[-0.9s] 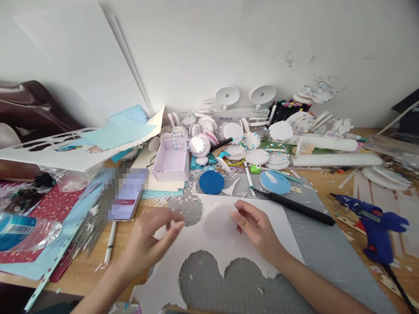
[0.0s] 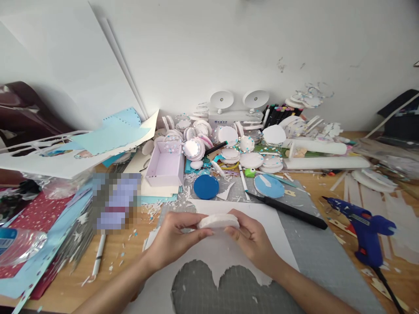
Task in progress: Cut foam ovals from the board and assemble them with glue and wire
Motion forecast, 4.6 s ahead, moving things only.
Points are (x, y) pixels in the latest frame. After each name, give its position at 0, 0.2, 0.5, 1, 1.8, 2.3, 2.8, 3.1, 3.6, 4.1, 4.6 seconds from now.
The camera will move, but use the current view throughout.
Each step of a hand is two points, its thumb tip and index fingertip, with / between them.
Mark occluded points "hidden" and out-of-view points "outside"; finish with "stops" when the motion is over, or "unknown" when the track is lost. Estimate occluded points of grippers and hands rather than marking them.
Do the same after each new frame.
white layered foam disc: (219, 222) (219, 223) (218, 220) (218, 220) (218, 220) (220, 236) (214, 249) (202, 234) (199, 226) (213, 226) (215, 226)
black utility knife: (290, 210) (290, 210) (290, 210) (290, 210) (290, 210) (290, 210) (288, 209) (289, 210) (284, 198) (237, 245) (235, 246)
left hand: (214, 232)/(215, 231) (186, 221)/(189, 209) (135, 195)/(112, 190) (136, 195)/(116, 189) (137, 192)/(117, 192) (164, 217)/(173, 205) (192, 269)/(233, 231) (188, 257)/(223, 223) (195, 249)/(215, 215) (217, 269)/(219, 206) (219, 262)/(222, 208)
right hand: (225, 226)/(225, 232) (227, 224)/(226, 230) (227, 220)/(226, 224) (226, 219)/(224, 221) (226, 220)/(224, 222) (229, 229)/(227, 235) (275, 211)/(271, 202) (281, 212)/(280, 202) (273, 205)/(276, 192) (234, 249)/(233, 230) (233, 247)/(232, 225)

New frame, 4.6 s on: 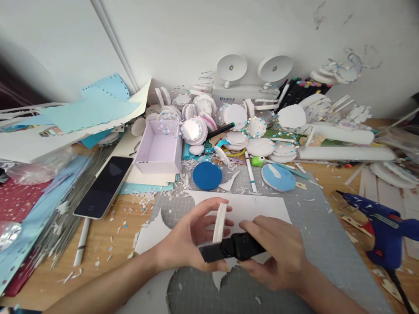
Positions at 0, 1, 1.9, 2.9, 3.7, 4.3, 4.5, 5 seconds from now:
white layered foam disc: (219, 229) (218, 237) (207, 224) (207, 224) (218, 236) (216, 235) (217, 238) (215, 239)
black utility knife: (240, 247) (250, 233) (259, 213) (260, 230) (240, 254) (244, 244) (243, 246) (262, 213)
left hand: (224, 277)/(227, 206) (222, 282)/(231, 207) (208, 238)/(211, 199) (205, 242)/(216, 194) outside/(224, 208) (215, 313)/(224, 211) outside/(226, 213) outside/(227, 209)
right hand: (242, 256)/(239, 227) (245, 242)/(247, 221) (250, 218)/(257, 206) (252, 234)/(251, 219) (242, 264)/(236, 234) (242, 254)/(240, 228) (241, 257)/(239, 228) (256, 218)/(257, 205)

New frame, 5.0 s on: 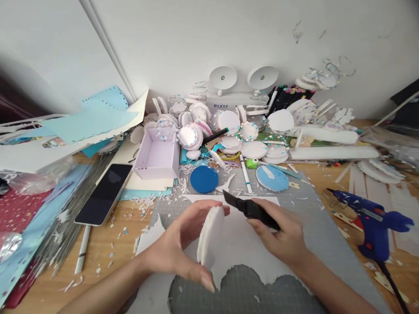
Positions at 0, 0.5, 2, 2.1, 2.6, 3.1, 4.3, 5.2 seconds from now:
white layered foam disc: (210, 237) (205, 228) (216, 228) (216, 229) (219, 228) (220, 225) (225, 229) (225, 236)
black utility knife: (255, 212) (262, 212) (264, 210) (269, 215) (258, 219) (264, 220) (262, 218) (270, 222)
left hand: (211, 307)/(221, 209) (193, 229)/(214, 197) (220, 263)/(220, 202) (222, 268)/(222, 201) (216, 225)/(224, 215) (218, 232)/(225, 229) (219, 239)/(231, 229) (221, 248)/(232, 238)
right hand: (249, 216)/(250, 205) (256, 217)/(256, 206) (257, 210)/(246, 210) (248, 217)/(238, 214) (234, 225)/(233, 223) (235, 231)/(234, 230) (233, 231)/(244, 231) (233, 241)/(244, 241)

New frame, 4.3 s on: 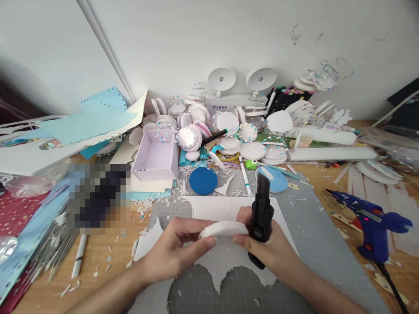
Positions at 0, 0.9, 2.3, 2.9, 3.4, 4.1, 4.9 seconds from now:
white layered foam disc: (224, 231) (225, 239) (214, 236) (215, 243) (214, 240) (224, 266) (218, 246)
black utility knife: (261, 220) (269, 225) (237, 249) (239, 241) (240, 238) (256, 230) (237, 257)
left hand: (218, 242)/(230, 231) (220, 251)/(231, 240) (219, 280)/(224, 212) (214, 290)/(228, 216) (217, 283)/(225, 206) (227, 257)/(242, 252) (212, 308)/(224, 215)
right hand: (232, 234)/(243, 234) (233, 244)/(243, 244) (231, 264)/(236, 246) (233, 253)/(236, 235) (232, 250)/(237, 234) (237, 231)/(240, 239) (234, 266)/(240, 253)

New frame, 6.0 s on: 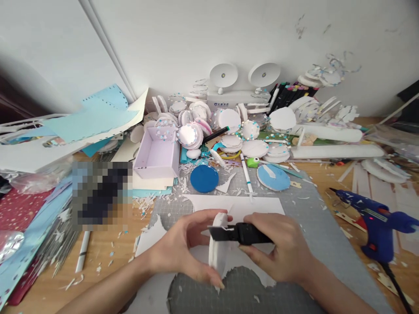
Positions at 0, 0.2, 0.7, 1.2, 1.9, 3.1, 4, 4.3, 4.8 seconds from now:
white layered foam disc: (219, 244) (219, 246) (219, 246) (217, 241) (216, 242) (215, 239) (214, 239) (212, 237) (213, 234)
black utility knife: (247, 234) (241, 246) (244, 239) (244, 239) (254, 215) (240, 243) (245, 230) (258, 209) (241, 235)
left hand: (220, 298)/(229, 216) (218, 295)/(228, 214) (222, 295)/(229, 213) (222, 283)/(227, 208) (218, 287)/(223, 211) (222, 291)/(227, 204) (223, 284)/(228, 205) (220, 284)/(223, 202) (221, 270)/(229, 208)
right hand: (240, 247)/(246, 238) (239, 253)/(244, 243) (240, 249)/(245, 239) (238, 252)/(244, 239) (247, 227)/(251, 219) (231, 254)/(238, 236) (238, 242)/(243, 228) (248, 218)/(250, 211) (235, 244)/(238, 230)

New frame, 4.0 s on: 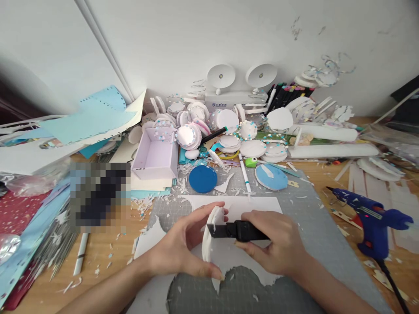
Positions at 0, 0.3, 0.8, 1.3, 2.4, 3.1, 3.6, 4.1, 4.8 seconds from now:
white layered foam disc: (213, 239) (210, 237) (212, 235) (211, 236) (204, 242) outside outside outside (211, 311)
black utility knife: (244, 230) (256, 209) (239, 234) (237, 236) (300, 207) (331, 246) stops
left hand: (222, 284)/(226, 205) (218, 284)/(221, 202) (220, 270)/(227, 208) (225, 295)/(225, 213) (192, 221)/(229, 217) (215, 277)/outside (169, 291)/outside outside/(225, 297) outside/(225, 296)
right hand: (237, 242)/(241, 228) (246, 218)/(248, 211) (233, 244)/(237, 230) (230, 248)/(237, 236) (293, 209)/(304, 210) (233, 299)/outside (288, 273)/(250, 274) outside outside

